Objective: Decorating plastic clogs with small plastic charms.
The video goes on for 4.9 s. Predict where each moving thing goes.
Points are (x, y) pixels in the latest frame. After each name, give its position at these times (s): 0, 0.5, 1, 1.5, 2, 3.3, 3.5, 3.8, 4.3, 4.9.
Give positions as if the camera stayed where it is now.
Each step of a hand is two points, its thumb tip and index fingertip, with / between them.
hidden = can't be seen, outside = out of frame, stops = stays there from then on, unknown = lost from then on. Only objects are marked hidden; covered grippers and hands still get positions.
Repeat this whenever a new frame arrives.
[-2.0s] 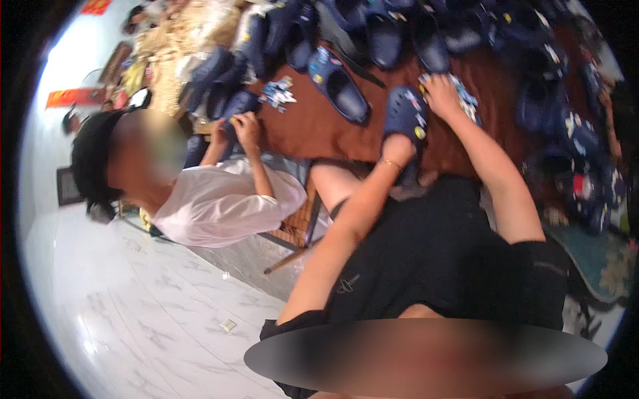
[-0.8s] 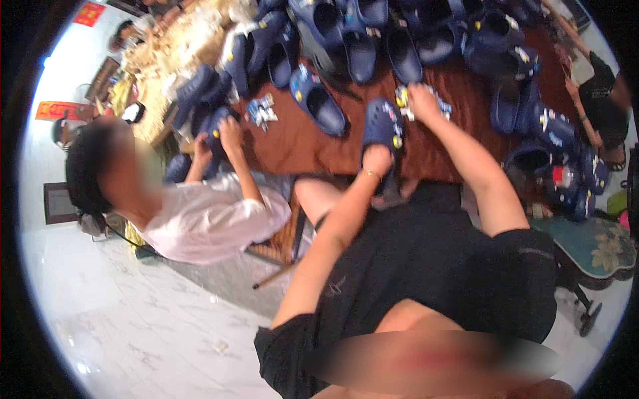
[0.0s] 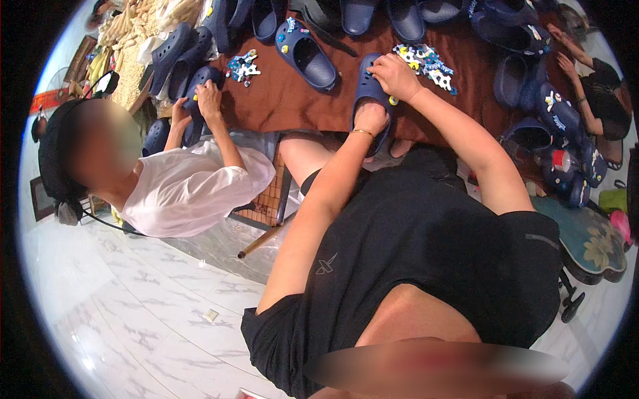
right hand: (377, 77)/(372, 71) (381, 79)/(368, 73) (374, 69)/(380, 64) (389, 57)/(392, 56) (418, 64)/(420, 61) (375, 79)/(375, 77) (372, 82)/(371, 80) (373, 84)/(369, 81) (374, 83)/(367, 79) (370, 88)/(369, 86)

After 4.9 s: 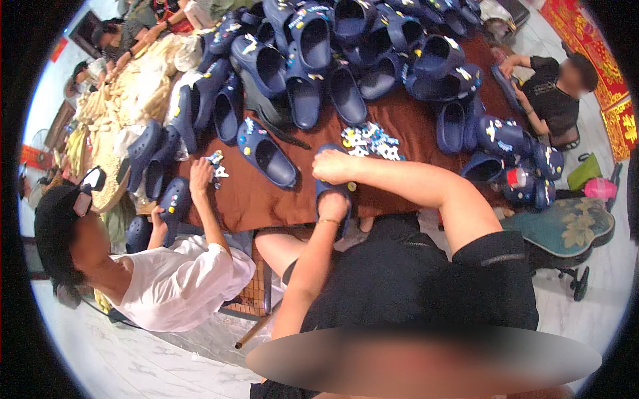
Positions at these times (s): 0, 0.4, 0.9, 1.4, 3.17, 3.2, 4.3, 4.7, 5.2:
small blue round charm: hidden hidden hidden hidden (406, 159) (405, 158) (323, 174) stops
right hand: (328, 177)/(327, 174) (331, 178)/(328, 176) (324, 165)/(320, 165) (332, 172)/(328, 172) (405, 163)/(409, 154) (406, 163)/(409, 154) (330, 174)/(326, 173) (332, 174)/(327, 173) (330, 168)/(324, 165)

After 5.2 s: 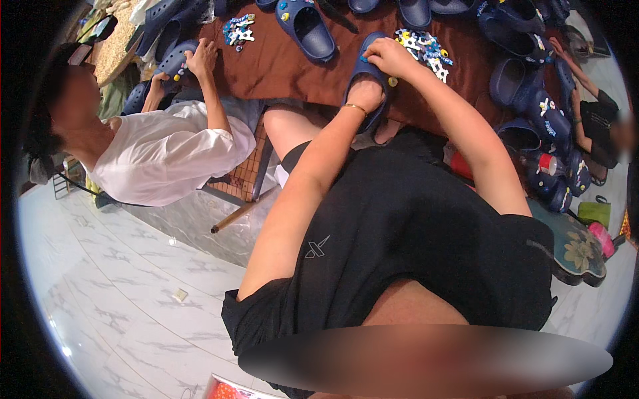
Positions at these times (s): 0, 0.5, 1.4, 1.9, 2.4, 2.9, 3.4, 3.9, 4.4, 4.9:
navy clog with colorful charms: (369, 74) (372, 75) (369, 76) (372, 75) (362, 53) outside outside stops
small blue round charm: (364, 56) (365, 54) (370, 50) (373, 48) (361, 23) hidden hidden hidden hidden hidden
left hand: (383, 93)/(375, 95) (383, 93)/(375, 95) (382, 93)/(377, 93) (391, 98)/(382, 95) (378, 72)/(372, 62) outside outside (392, 13)/outside (361, 36)/(355, 31) (347, 37)/(341, 32)
right hand: (373, 57)/(367, 53) (370, 51)/(369, 46) (370, 60)/(369, 59) (384, 44)/(378, 39) (443, 69)/(440, 66) (440, 83)/(437, 80) (392, 58)/(389, 50) (362, 45)/(335, 47) (367, 44)/(370, 39) (360, 43)/(362, 42)

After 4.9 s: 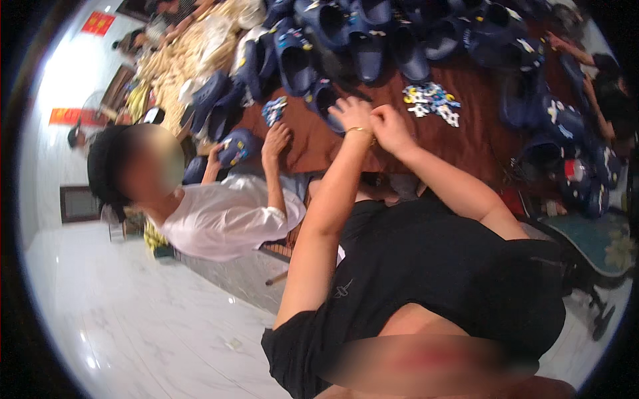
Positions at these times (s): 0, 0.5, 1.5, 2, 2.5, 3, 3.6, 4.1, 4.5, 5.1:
navy clog with charms: (504, 52) (504, 52) (504, 52) (504, 52) (504, 52) (504, 52) (504, 52) (506, 50) (456, 60) (400, 141)
blue and white lettering charm: hidden hidden hidden hidden hidden hidden hidden hidden (447, 38) (381, 122)
white figure charm: hidden hidden hidden hidden hidden hidden hidden hidden (486, 58) (411, 123)
left hand: (367, 111)/(361, 107) (357, 113)/(348, 113) (356, 123)/(346, 122) (358, 116)/(352, 113) (366, 85)/(355, 77) (364, 89)/(356, 78) (354, 151)/(350, 145) (367, 167)/(361, 159) (385, 159)/(378, 145) (370, 150)/(368, 136)
right hand: (374, 118)/(376, 115) (365, 138)/(366, 131) (362, 143)/(362, 138) (366, 133)/(367, 127) (368, 115)/(369, 102) (365, 109)/(369, 109) (516, 65)/(514, 68) (491, 32)/(491, 42) (459, 107)/(457, 102) (415, 177)/(418, 187)

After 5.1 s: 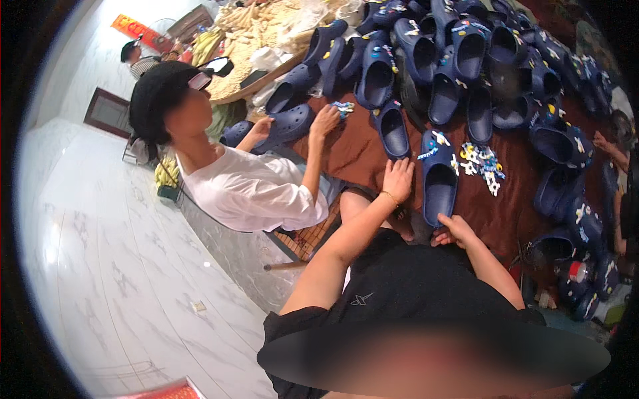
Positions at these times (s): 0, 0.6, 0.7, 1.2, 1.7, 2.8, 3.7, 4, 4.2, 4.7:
navy clog with charms: (439, 178) (429, 171) (429, 172) (431, 168) (428, 170) (424, 166) stops
blue and white lettering charm: (428, 154) (417, 152) (418, 155) (417, 151) (416, 146) hidden hidden hidden hidden hidden
white figure charm: (454, 165) (443, 166) (444, 166) (447, 164) hidden (445, 143) (445, 137) (461, 158) hidden hidden
left hand: (409, 176)/(412, 162) (426, 192)/(432, 181) (430, 193)/(434, 185) (437, 190)/(438, 180) (429, 191)/(429, 190) (421, 182)/(420, 183) stops
right hand: (441, 216)/(439, 226) (452, 173)/(452, 173) (447, 161)/(447, 154) (412, 156)/(421, 145) (419, 145)/(424, 146) (338, 264)/(318, 257) (440, 147)/(443, 140) (462, 160)/(466, 159) (495, 156)/(499, 155) (493, 153)/(493, 154)

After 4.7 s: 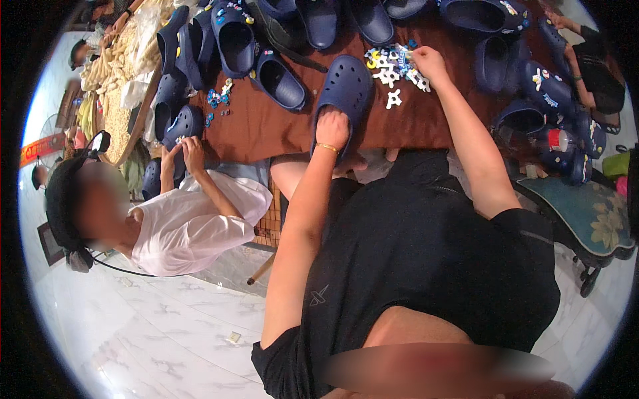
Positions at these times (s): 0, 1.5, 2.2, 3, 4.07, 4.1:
small blue ring charm: hidden hidden hidden (418, 40) (350, 65) (350, 64)
right hand: (413, 54)/(413, 56) (365, 77)/(372, 77) (365, 76)/(371, 76) (417, 43)/(420, 38) (351, 69)/(352, 62) (351, 70)/(352, 62)

